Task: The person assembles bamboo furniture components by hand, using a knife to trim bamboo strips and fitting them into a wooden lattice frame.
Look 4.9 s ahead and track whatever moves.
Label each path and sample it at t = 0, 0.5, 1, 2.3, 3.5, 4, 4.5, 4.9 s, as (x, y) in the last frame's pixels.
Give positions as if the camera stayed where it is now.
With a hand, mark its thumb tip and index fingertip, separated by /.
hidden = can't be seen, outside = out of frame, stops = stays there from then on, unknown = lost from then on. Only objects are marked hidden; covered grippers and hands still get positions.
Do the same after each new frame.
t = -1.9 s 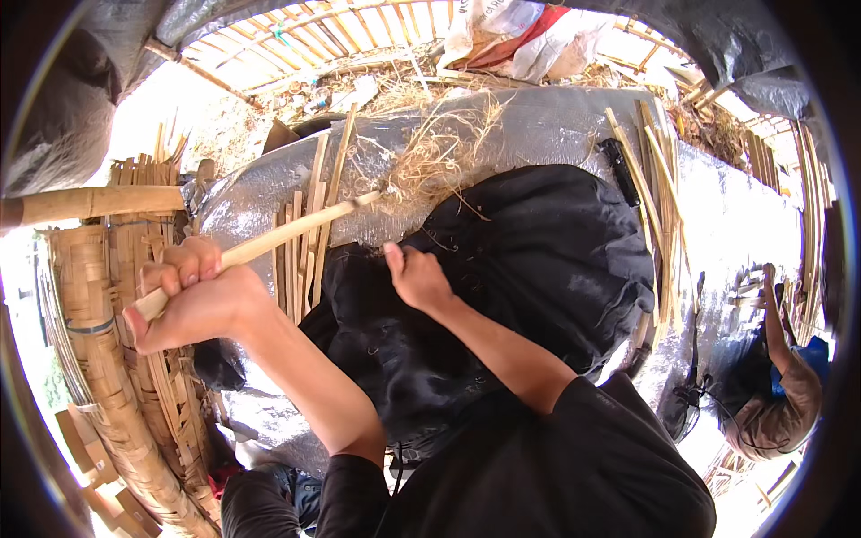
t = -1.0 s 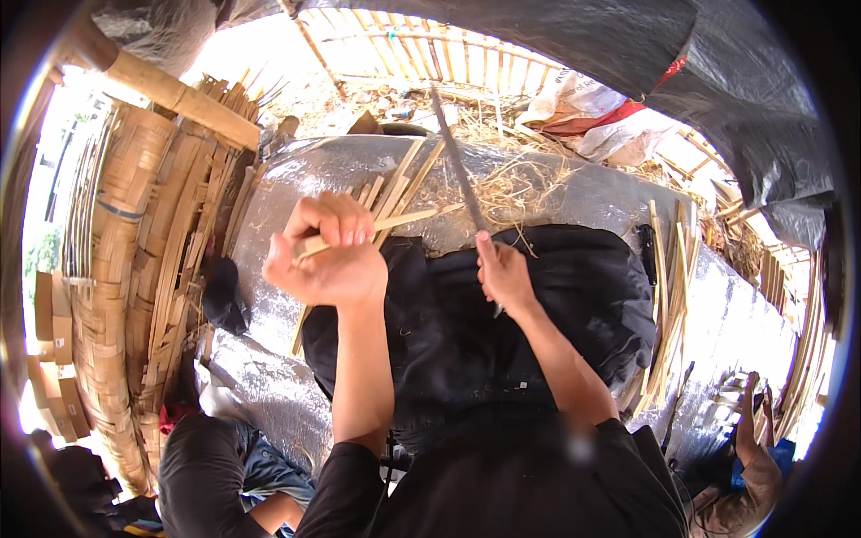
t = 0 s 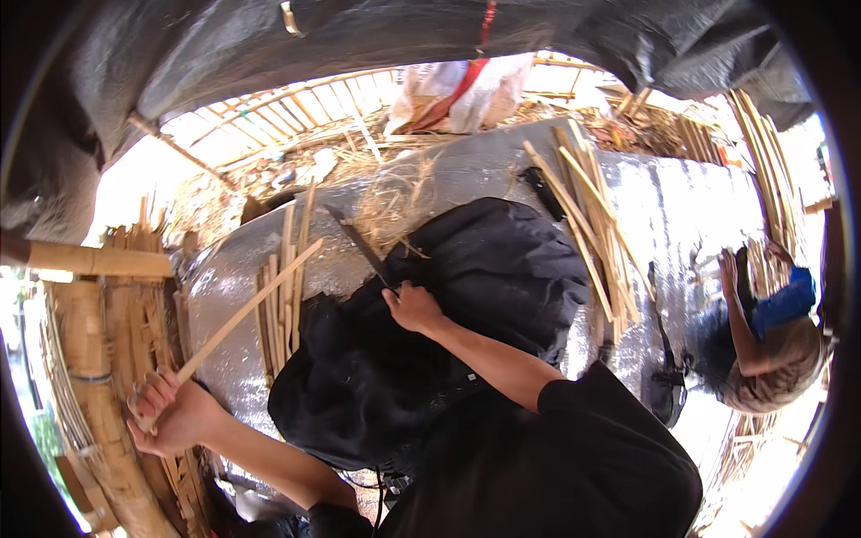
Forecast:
long dark knife: (369, 253) (378, 268) stops
tapered bamboo strip: (235, 320) (294, 306) (319, 285) (252, 278) (303, 264) (324, 269) (303, 287) (255, 340)
left hand: (130, 414)/(154, 410) (182, 368)/(194, 369) (213, 371)/(222, 369) (182, 391)/(194, 383) (234, 279)/(230, 272) (185, 287)/(188, 282) (208, 295)/(207, 289) (146, 361)/(171, 364)
right hand: (387, 290)/(405, 298) (409, 216)/(400, 231) (393, 219)/(379, 243) (385, 273)/(399, 259) (391, 267)/(410, 231) (400, 261)/(414, 242) (418, 291)/(413, 272) (375, 306)/(363, 296)

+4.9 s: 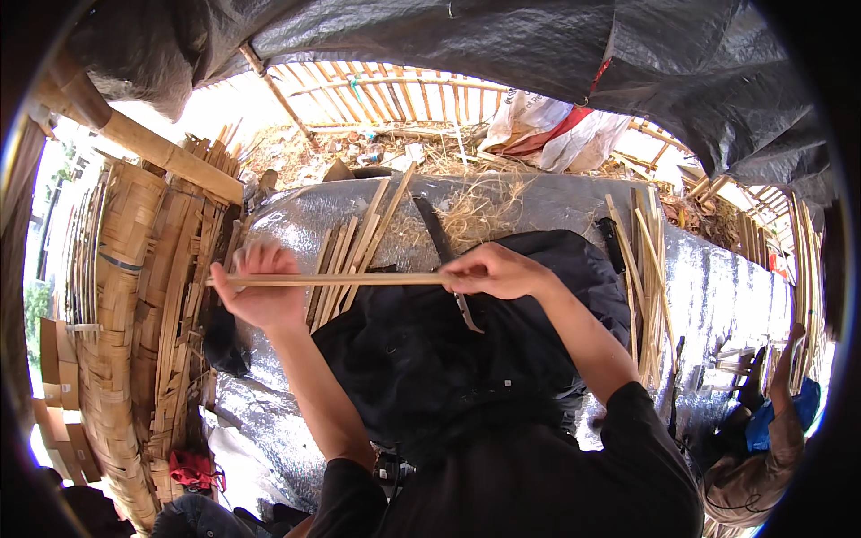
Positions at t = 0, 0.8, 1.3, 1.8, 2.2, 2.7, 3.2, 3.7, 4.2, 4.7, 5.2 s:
long dark knife: (447, 260) (454, 242) (393, 257) (366, 241) (375, 230) (383, 243) (387, 241) (398, 238) (391, 253) (426, 256) (468, 270)
tapered bamboo strip: (336, 280) (355, 245) (379, 247) (373, 244) (367, 246) (373, 246) (375, 244) (369, 251) (364, 252) (341, 262) (355, 266)
left hand: (212, 261)/(239, 273) (245, 263)/(316, 252) (283, 300)/(341, 266) (263, 289)/(323, 258) (254, 286)/(314, 258) (266, 290)/(327, 257) (260, 293)/(322, 266) (256, 295)/(316, 265) (247, 294)/(307, 269) (207, 300)/(269, 280) (190, 297)/(225, 277)
right hand: (454, 287)/(443, 276) (459, 263)/(466, 288) (428, 276)/(436, 295) (411, 275)/(419, 298) (414, 266)/(423, 286) (421, 271)/(426, 288) (421, 264)/(423, 289) (425, 266)/(434, 287) (424, 276)/(431, 300) (447, 277)/(455, 301) (440, 270)/(454, 244)

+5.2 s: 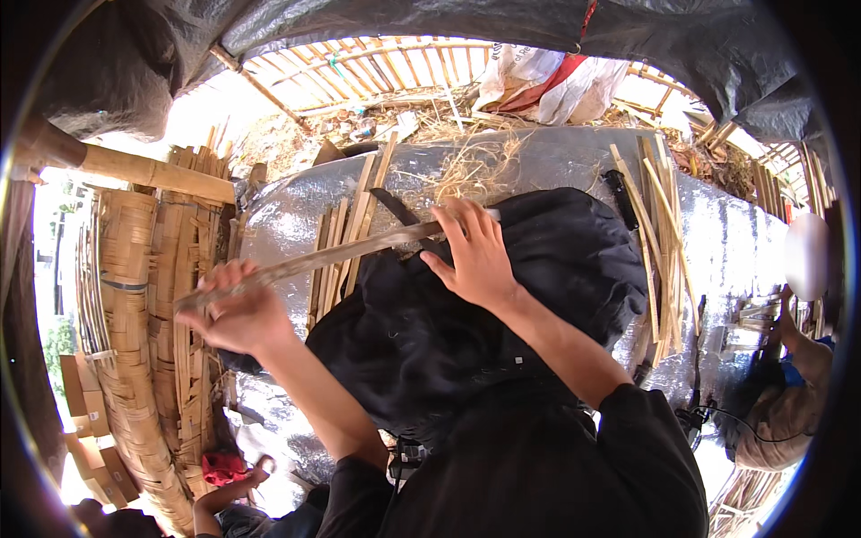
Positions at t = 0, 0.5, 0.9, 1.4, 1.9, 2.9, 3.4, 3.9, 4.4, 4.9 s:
long dark knife: (412, 222) (412, 222) (412, 222) (412, 222) (412, 222) (412, 222) (412, 222) (412, 222) (412, 222) (420, 237)
tapered bamboo strip: (336, 254) (677, 233) (669, 218) hidden hidden hidden hidden hidden hidden hidden
narrow bamboo strip: hidden hidden hidden hidden hidden (667, 294) (647, 289) (649, 282) hidden hidden
left hand: (178, 313)/(206, 288) (287, 221)/(308, 214) (295, 226)/(311, 225) (308, 228)/(323, 228) (320, 230)/(330, 233) (335, 226)/(345, 231) (338, 232)/(349, 238) (330, 237)/(340, 244) (324, 247)/(324, 250) (338, 277)/(327, 275)
right hand: (435, 244)/(446, 215) (679, 264)/(679, 271) (638, 272)/(681, 248) (657, 274)/(659, 273) (681, 283)/(678, 288) (671, 289)/(663, 293) (638, 294)/(644, 296) (635, 296)/(644, 298) (622, 205)/(643, 186) (464, 284)/(469, 264)

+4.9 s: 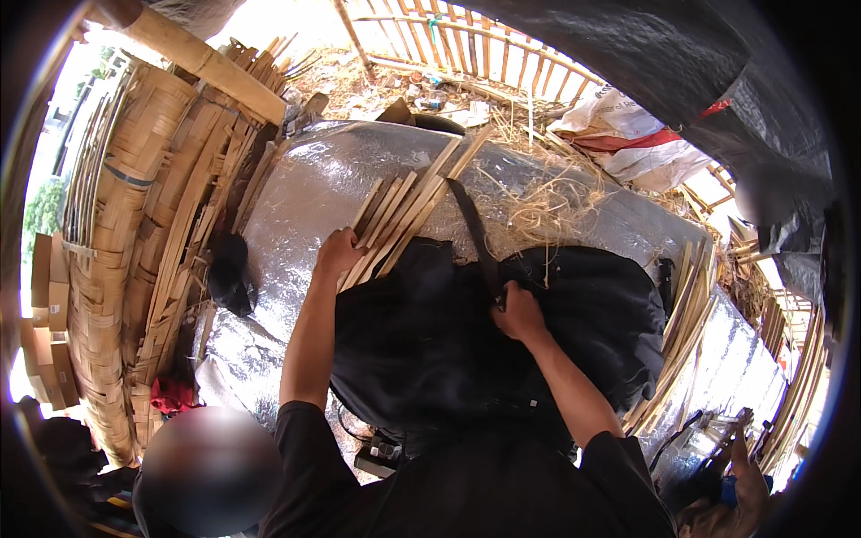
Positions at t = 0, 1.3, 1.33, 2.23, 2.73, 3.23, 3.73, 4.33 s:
pale flat bamboo strip: hidden (381, 222) (381, 220) (380, 194) (378, 215) (380, 206) stops
thick bamboo strip: hidden hidden hidden hidden hidden hidden (340, 260) (316, 277)
left hand: (365, 250)/(354, 243) (379, 242)/(374, 241) (378, 240)/(374, 238) (376, 195)/(367, 190) (404, 230)/(397, 227) (328, 289)/(317, 284) (326, 297)/(324, 295) (282, 327)/(279, 327)

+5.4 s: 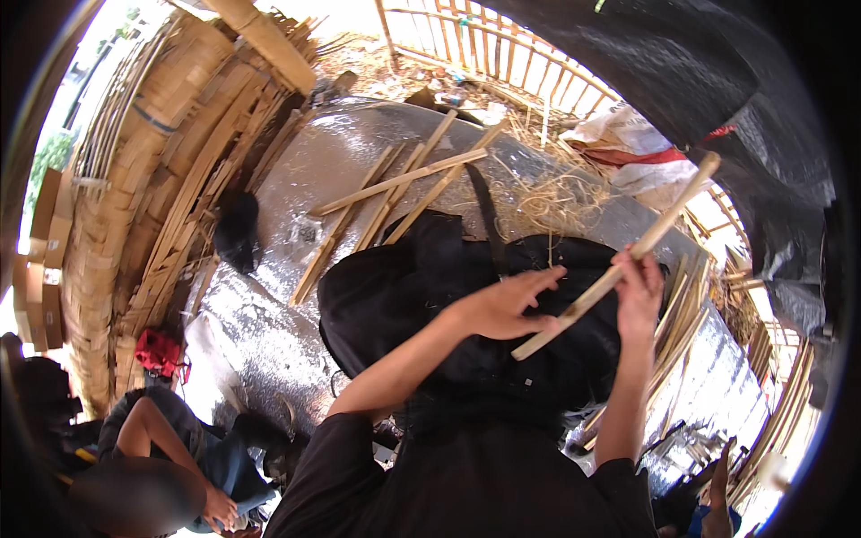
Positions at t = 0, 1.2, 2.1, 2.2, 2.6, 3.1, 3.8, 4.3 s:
long straight bamboo slat: hidden hidden hidden hidden (652, 342) (710, 295) (518, 187) (513, 170)
wide flat bamboo slat: hidden hidden hidden hidden (651, 358) (703, 336) (624, 261) (654, 268)
left hand: (552, 309)/(560, 272) (532, 288)/(539, 249) (507, 310)/(505, 290) (505, 305)/(502, 285) (515, 294)/(515, 278) (524, 255)/(526, 249) (529, 184)/(535, 182) (505, 178)/(503, 179)
right hand: (630, 259)/(629, 248) (667, 373)/(682, 367) (646, 333)/(651, 333) (647, 334)/(648, 339) (642, 339)/(642, 342) (698, 322)/(703, 308) (618, 261)/(608, 256) (656, 257)/(638, 252)

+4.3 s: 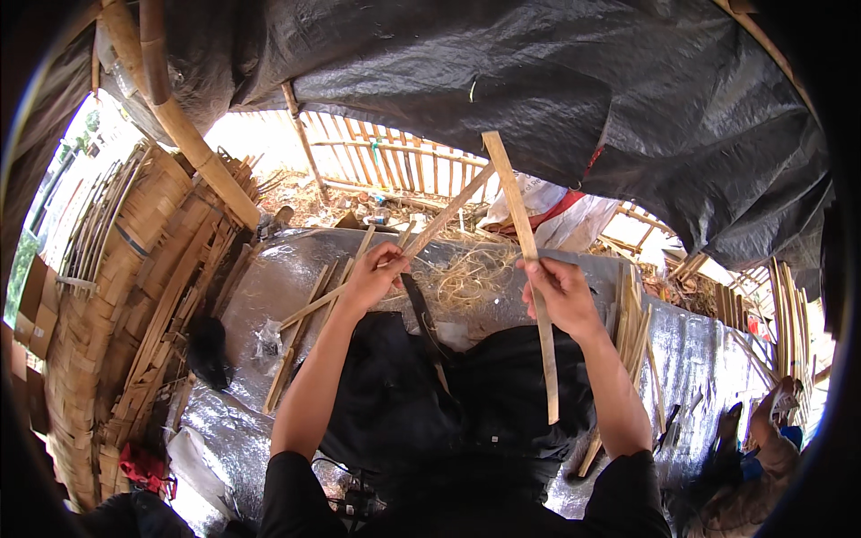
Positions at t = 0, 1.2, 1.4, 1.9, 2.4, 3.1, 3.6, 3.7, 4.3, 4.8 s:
long straight bamboo slat: (410, 252) (374, 219) (380, 225) (403, 231) (488, 251) (615, 239) (710, 235) (681, 242) (618, 366) hidden
wide flat bamboo slat: (535, 276) (505, 241) (510, 245) (446, 267) (526, 270) (649, 255) (728, 278) (696, 273) (631, 368) hidden
bamboo lattice frame: (97, 215) (97, 215) (97, 215) (97, 215) (97, 215) (104, 211) (105, 227) (95, 239) (233, 259) (507, 223)
left hand: (405, 258)/(405, 260) (354, 230)/(363, 236) (358, 234)/(366, 238) (393, 233)/(402, 229) (108, 275)/(116, 271) (76, 280)/(81, 276) (70, 295)/(74, 288) (68, 317)/(73, 307) (193, 440)/(182, 407) (368, 380)/(374, 343)
right hand: (529, 265)/(519, 271) (509, 234)/(508, 250) (504, 238)/(503, 258) (425, 277)/(435, 277) (497, 272)/(501, 276) (623, 252)/(626, 252) (710, 252)/(707, 257) (685, 264)/(687, 268) (620, 377)/(631, 371) (556, 317)/(546, 287)

